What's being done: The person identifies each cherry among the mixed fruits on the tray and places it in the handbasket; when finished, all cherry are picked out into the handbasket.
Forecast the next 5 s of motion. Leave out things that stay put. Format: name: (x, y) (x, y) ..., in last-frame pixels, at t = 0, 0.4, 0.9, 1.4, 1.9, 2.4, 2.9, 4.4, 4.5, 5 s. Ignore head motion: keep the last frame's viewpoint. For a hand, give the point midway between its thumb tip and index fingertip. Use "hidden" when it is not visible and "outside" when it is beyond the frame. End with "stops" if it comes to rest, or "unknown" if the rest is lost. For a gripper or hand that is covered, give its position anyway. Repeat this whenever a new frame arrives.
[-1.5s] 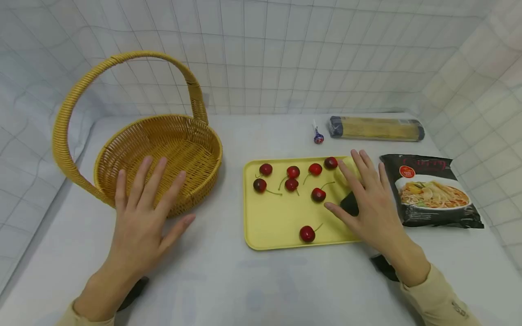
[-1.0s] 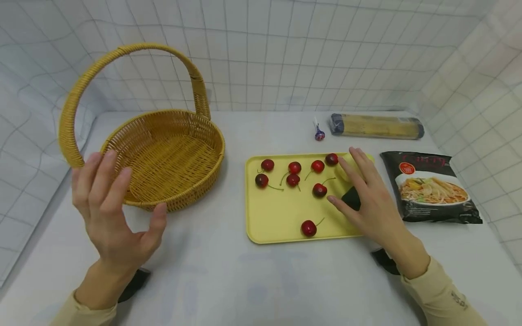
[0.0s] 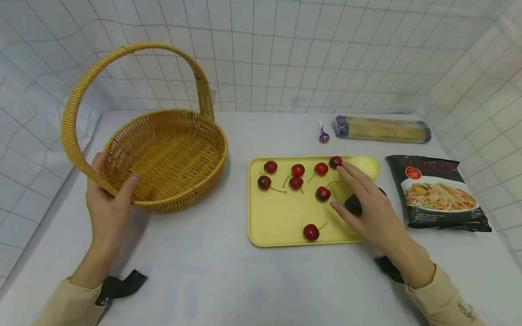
yellow wicker basket: (163, 152) (165, 151) (168, 152) (179, 156) (183, 157) stops
dark red cherry: (323, 194) (323, 194) (323, 194) (320, 197) (316, 208) (315, 191) (274, 160) (202, 169) stops
left hand: (114, 162) (121, 162) (121, 163) (132, 166) stops
right hand: (327, 188) (327, 189) (318, 194) (314, 203) (305, 212) (304, 195) (261, 164) (260, 152) (259, 156) (258, 170)

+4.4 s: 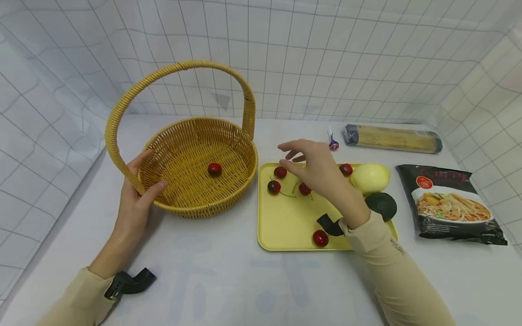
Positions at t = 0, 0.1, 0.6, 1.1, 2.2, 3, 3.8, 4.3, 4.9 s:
red cherry: (281, 172) (281, 172) (279, 177) (279, 176) (257, 169) (243, 172) stops
right hand: (271, 156) (270, 161) (268, 174) (268, 177) (246, 171) (242, 171) (286, 153) (296, 165) (292, 176)

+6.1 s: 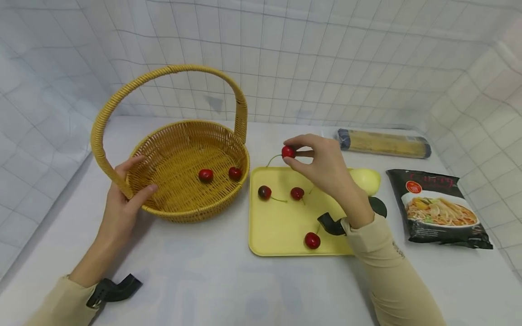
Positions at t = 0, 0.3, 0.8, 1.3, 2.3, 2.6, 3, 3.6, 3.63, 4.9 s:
red cherry: (288, 152) (280, 153) (255, 169) (216, 198) stops
dark red cherry: (264, 192) (264, 192) (264, 192) (264, 192) (264, 192) (264, 192) (263, 193) (266, 160) (264, 158) (194, 185)
red cherry: (312, 240) (312, 240) (312, 240) (312, 240) (312, 240) (304, 244) stops
right hand: (277, 153) (270, 154) (245, 170) (244, 172) (264, 169) (252, 187) (251, 196) (253, 162) (251, 160) (249, 146)

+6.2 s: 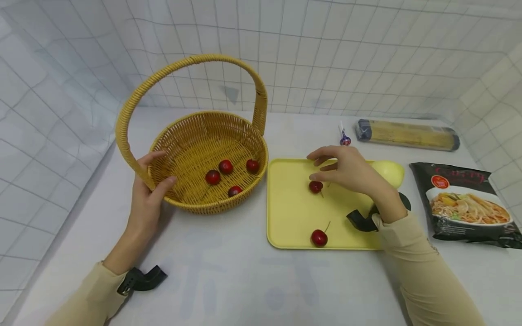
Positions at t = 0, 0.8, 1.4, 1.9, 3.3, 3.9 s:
red cherry: (316, 186) (314, 180) (311, 175) (308, 169) (239, 175) (239, 175)
right hand: (303, 170) (303, 183) (301, 178) (297, 172) (254, 145) (257, 153)

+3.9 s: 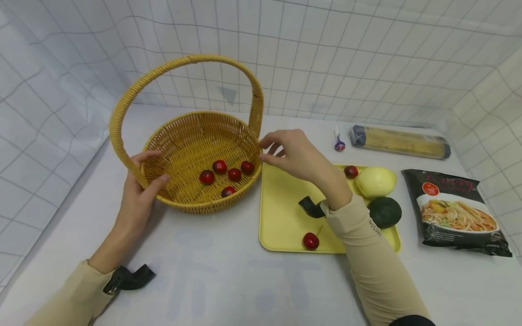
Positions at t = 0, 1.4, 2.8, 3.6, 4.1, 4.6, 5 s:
dark red cherry: (351, 172) (351, 172) (350, 176) (347, 173) (340, 158) (326, 150) (294, 139)
right hand: (252, 154) (324, 152) (336, 171) (334, 172) (326, 157) (312, 150) (281, 139)

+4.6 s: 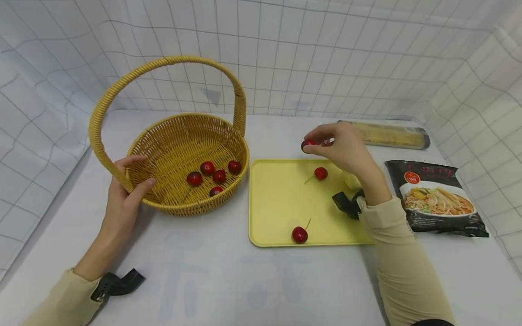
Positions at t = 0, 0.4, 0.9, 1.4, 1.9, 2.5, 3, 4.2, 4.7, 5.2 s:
dark red cherry: (308, 146) (277, 136) (251, 140) (189, 192) stops
bright red cherry: (321, 173) (321, 173) (321, 173) (321, 173) (321, 173) (321, 173) (321, 173) (313, 172) (309, 162) (296, 157)
right hand: (296, 146) (265, 137) (239, 140) (235, 141) (242, 144) (276, 150) (305, 148) (304, 173) (300, 165) (285, 162)

